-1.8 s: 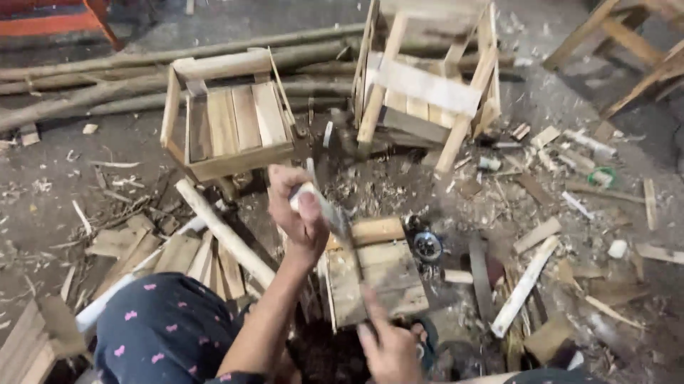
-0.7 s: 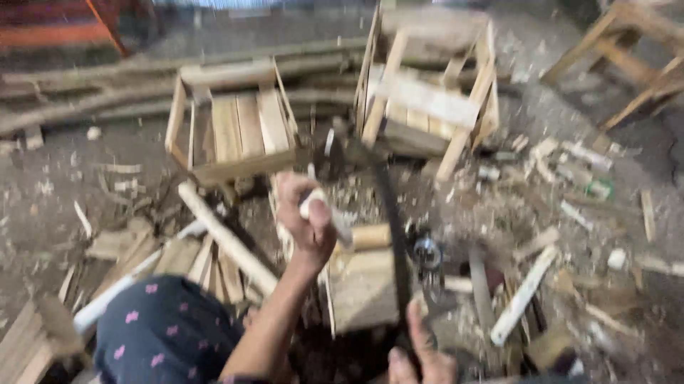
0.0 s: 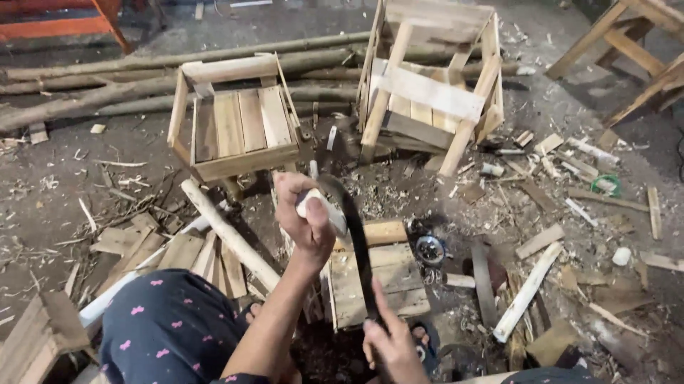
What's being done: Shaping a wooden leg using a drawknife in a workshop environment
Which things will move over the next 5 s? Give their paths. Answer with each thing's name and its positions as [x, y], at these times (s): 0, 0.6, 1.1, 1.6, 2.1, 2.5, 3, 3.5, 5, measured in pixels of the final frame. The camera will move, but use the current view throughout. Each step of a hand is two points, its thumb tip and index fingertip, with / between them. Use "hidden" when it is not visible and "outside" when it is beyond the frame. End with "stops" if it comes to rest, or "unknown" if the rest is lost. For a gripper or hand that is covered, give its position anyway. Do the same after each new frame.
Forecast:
peeled round wooden leg: [328, 214] [342, 213] [325, 190] [328, 191] [330, 191] [319, 195] [313, 201] [315, 204] [318, 198]
curved black billhook knife: [362, 261] [370, 256] [404, 249] [397, 249] [395, 248] [390, 253] [373, 238] [364, 235] [386, 220]
left hand: [314, 199]/[317, 192] [332, 197]/[336, 192] [346, 197]/[340, 182] [356, 196]/[339, 180] [349, 206]/[342, 179] [310, 174]/[300, 155] [290, 152]/[304, 159] [279, 150]/[296, 162] [290, 161]/[307, 178]
right hand: [368, 326]/[377, 279] [377, 322]/[383, 274] [401, 303]/[415, 263] [397, 304]/[408, 265] [394, 305]/[407, 265] [389, 306]/[400, 268] [374, 331]/[385, 285] [378, 327]/[387, 279] [380, 335]/[388, 289]

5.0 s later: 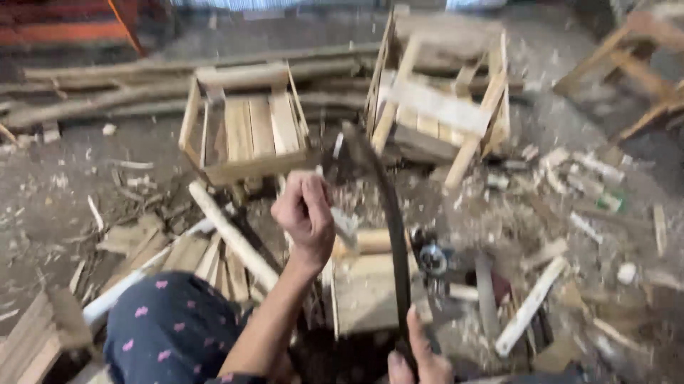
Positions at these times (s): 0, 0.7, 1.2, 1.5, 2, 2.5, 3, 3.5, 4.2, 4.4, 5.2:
peeled round wooden leg: [338, 222] [342, 232] [343, 240] [345, 238] [337, 230] [329, 203] [330, 203] [353, 228] [356, 228] [355, 224] [355, 235]
curved black billhook knife: [399, 245] [369, 274] [371, 283] [364, 286] [363, 280] [399, 264] [387, 267] [371, 259] [401, 247] [378, 253] [379, 267]
left hand: [313, 184]/[328, 202] [322, 197]/[335, 210] [327, 199]/[339, 212] [326, 200]/[340, 216] [313, 183]/[328, 199] [312, 130]/[319, 151] [293, 120]/[309, 135] [337, 153]/[349, 172] [334, 164]/[347, 180] [328, 165]/[341, 185] [329, 176]/[345, 195]
right hand: [388, 365]/[398, 316] [372, 351]/[377, 299] [377, 348]/[382, 300] [371, 354]/[382, 307] [369, 349]/[383, 299] [396, 332]/[410, 284] [389, 334]/[399, 292] [377, 339]/[394, 289] [394, 347]/[411, 298] [386, 341]/[397, 292] [387, 348]/[397, 295]

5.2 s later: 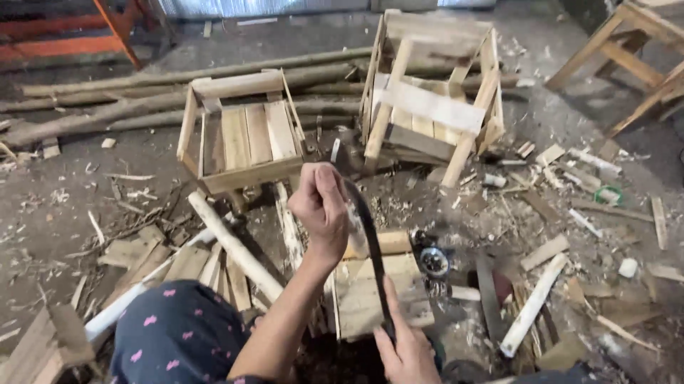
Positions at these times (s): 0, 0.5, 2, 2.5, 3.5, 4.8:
peeled round wooden leg: [351, 224] [351, 227] [363, 254] [363, 238] [359, 279] [319, 219]
curved black billhook knife: [375, 256] [405, 238] [393, 213] [388, 217] [381, 203] [376, 229]
left hand: [323, 166]/[339, 184] [331, 169]/[343, 183] [360, 220]/[382, 235] [360, 197]/[368, 216] [335, 196]/[356, 202] [309, 178]/[282, 160]
right hand: [384, 334]/[393, 283] [394, 335]/[413, 285] [372, 249]/[380, 265] [378, 247]/[386, 252] [367, 270]/[366, 267] [376, 270]/[371, 267]

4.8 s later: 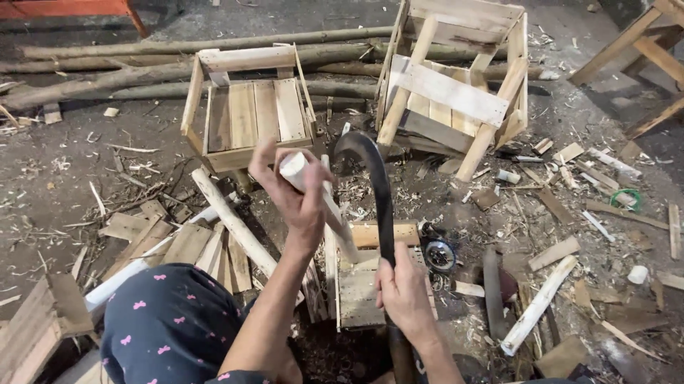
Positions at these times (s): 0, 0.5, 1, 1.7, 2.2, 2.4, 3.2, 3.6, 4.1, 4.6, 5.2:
peeled round wooden leg: [326, 208] [327, 205] [331, 212] [349, 232] [351, 220] [346, 226] [348, 240] [351, 231] [355, 250] [352, 224] [341, 212]
curved black billhook knife: [386, 219] [353, 220] [359, 232] [366, 258] [374, 241] [376, 236] [371, 250] [372, 247] [388, 219] [371, 228] [374, 232]
left hand: [316, 161]/[287, 141] [327, 160]/[321, 158] [344, 189]/[336, 184] [367, 217]/[356, 204] [361, 216]/[352, 203] [354, 219]/[346, 203] [365, 229]/[357, 216] [368, 227]/[358, 214] [377, 244]/[371, 228] [369, 211]/[361, 200] [339, 179]/[336, 170]
right hand: [383, 262]/[379, 258] [359, 263]/[362, 237] [366, 287]/[357, 276] [366, 299]/[358, 292] [371, 296]/[360, 290] [378, 289]/[382, 250] [375, 305]/[383, 261] [373, 301]/[380, 252] [372, 237]/[373, 244] [359, 268]/[359, 274] [369, 277]/[364, 271]

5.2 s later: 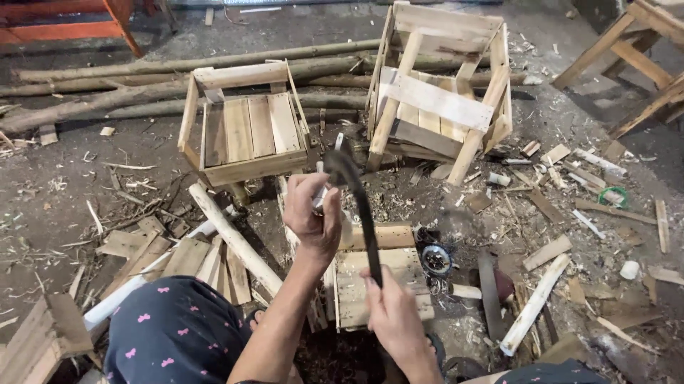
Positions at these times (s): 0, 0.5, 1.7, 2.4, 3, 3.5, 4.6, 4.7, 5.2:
peeled round wooden leg: [335, 217] [329, 213] [328, 219] [331, 214] [337, 233] [335, 232] [326, 227] [331, 219] [341, 224]
curved black billhook knife: [370, 237] [382, 226] [369, 237] [358, 235] [358, 256] [380, 245] [379, 240] [372, 223] [373, 226]
left hand: [332, 185]/[329, 177] [323, 186]/[323, 180] [313, 201]/[316, 192] [324, 210]/[324, 202] [341, 223]/[340, 211] [326, 221]/[330, 208] [313, 203]/[326, 199] [314, 205]/[327, 202] [309, 208]/[332, 209]
right hand: [366, 280]/[361, 275] [369, 289]/[365, 288] [366, 292]/[354, 296] [360, 295]/[350, 302] [360, 295]/[357, 303] [373, 298]/[363, 289] [376, 309]/[394, 257] [375, 307]/[394, 265] [385, 301]/[392, 262]

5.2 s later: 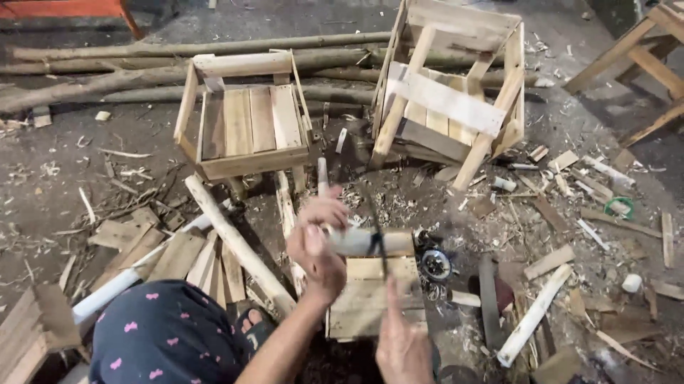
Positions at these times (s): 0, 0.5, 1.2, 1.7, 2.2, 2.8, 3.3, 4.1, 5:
curved black billhook knife: [379, 237] [375, 263] [385, 253] [385, 270] [389, 261] [401, 251] [379, 260] [381, 259] [374, 261]
left hand: [316, 224]/[339, 225] [332, 210]/[347, 208] [356, 230]/[371, 224] [354, 226]/[368, 225] [344, 211]/[349, 207] [344, 210]/[351, 211] [347, 216]/[358, 215] [355, 212]/[370, 214] [349, 216]/[365, 224]
right hand: [390, 316]/[399, 276] [373, 319]/[388, 270] [390, 335]/[403, 301] [380, 319]/[397, 264] [390, 320]/[397, 283] [391, 325]/[395, 292] [384, 317]/[376, 284] [379, 301]/[370, 277] [380, 315]/[382, 285]

